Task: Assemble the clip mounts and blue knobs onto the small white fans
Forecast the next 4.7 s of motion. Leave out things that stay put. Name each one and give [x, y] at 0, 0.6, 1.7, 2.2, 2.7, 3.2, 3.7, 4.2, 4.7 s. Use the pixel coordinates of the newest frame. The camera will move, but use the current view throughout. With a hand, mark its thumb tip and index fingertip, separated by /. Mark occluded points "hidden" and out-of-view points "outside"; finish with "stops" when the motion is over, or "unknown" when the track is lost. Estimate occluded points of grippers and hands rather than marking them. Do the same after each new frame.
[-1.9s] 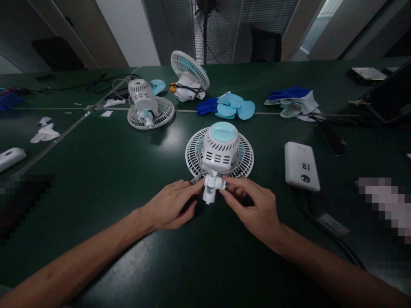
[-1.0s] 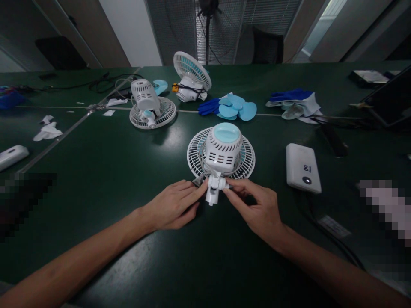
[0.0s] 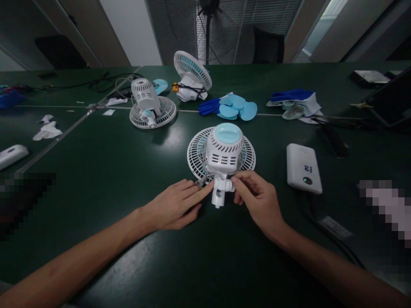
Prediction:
left hand: [199, 206]/[215, 183] [198, 206]/[213, 180] [198, 209]/[214, 184] [198, 210]/[214, 186] [201, 210]/[214, 185] [207, 206]/[211, 186] [205, 201]/[209, 186] stops
right hand: [232, 182]/[231, 185] [229, 195]/[225, 182] [228, 192]/[225, 188] [230, 185]/[231, 197] [232, 194]/[230, 186] [229, 192]/[227, 188] [231, 188]/[230, 184] [226, 191]/[227, 194] [231, 194]/[228, 186]

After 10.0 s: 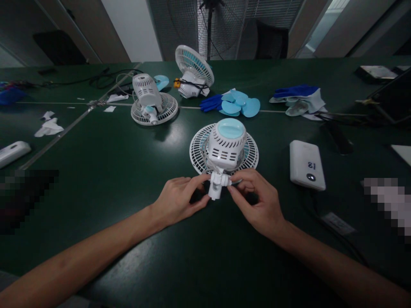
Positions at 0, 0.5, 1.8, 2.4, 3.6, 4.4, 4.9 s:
left hand: [208, 196]/[210, 178] [207, 196]/[210, 178] [208, 196]/[211, 178] [205, 196]/[210, 177] [202, 197]/[221, 180] stops
right hand: [232, 189]/[230, 181] [232, 189]/[231, 181] [232, 188]/[230, 179] [229, 181]/[231, 192] [229, 188]/[225, 180] stops

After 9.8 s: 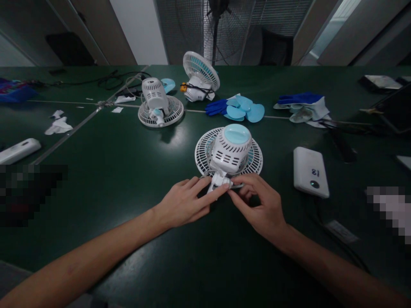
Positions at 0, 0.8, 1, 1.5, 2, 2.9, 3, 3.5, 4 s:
right hand: [233, 192]/[232, 182] [232, 186]/[230, 193] [234, 190]/[232, 183] [235, 190]/[231, 184] [232, 188]/[230, 192] [234, 191]/[230, 184] [234, 192]/[231, 184] [231, 187]/[230, 196] [234, 193]/[231, 185]

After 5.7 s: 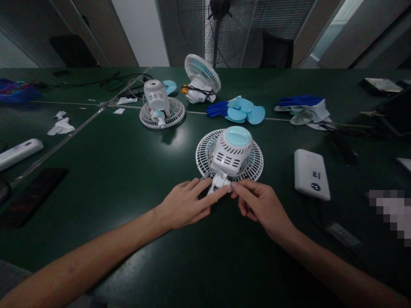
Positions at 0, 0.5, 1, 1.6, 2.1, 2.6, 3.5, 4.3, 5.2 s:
small white fan with blue cap: [231, 157] [230, 157] [231, 156] [117, 153] [91, 129] stops
small white fan without cap: [160, 106] [160, 106] [160, 106] [160, 106] [160, 106] [160, 106] [161, 106] [183, 116] [236, 162]
left hand: [208, 203]/[227, 186] [208, 203]/[227, 186] [216, 187]/[223, 169] [106, 181]/[102, 167] [103, 145]/[88, 127] [161, 122]/[155, 111] [156, 120]/[152, 112] [180, 142]/[185, 135] [200, 193]/[213, 181]
right hand: [232, 185]/[230, 193] [232, 183]/[231, 200] [249, 183]/[241, 190] [248, 186]/[240, 194] [245, 188]/[237, 195] [244, 189]/[236, 198] [239, 191]/[233, 198] [240, 189]/[232, 187] [226, 220]/[223, 208]

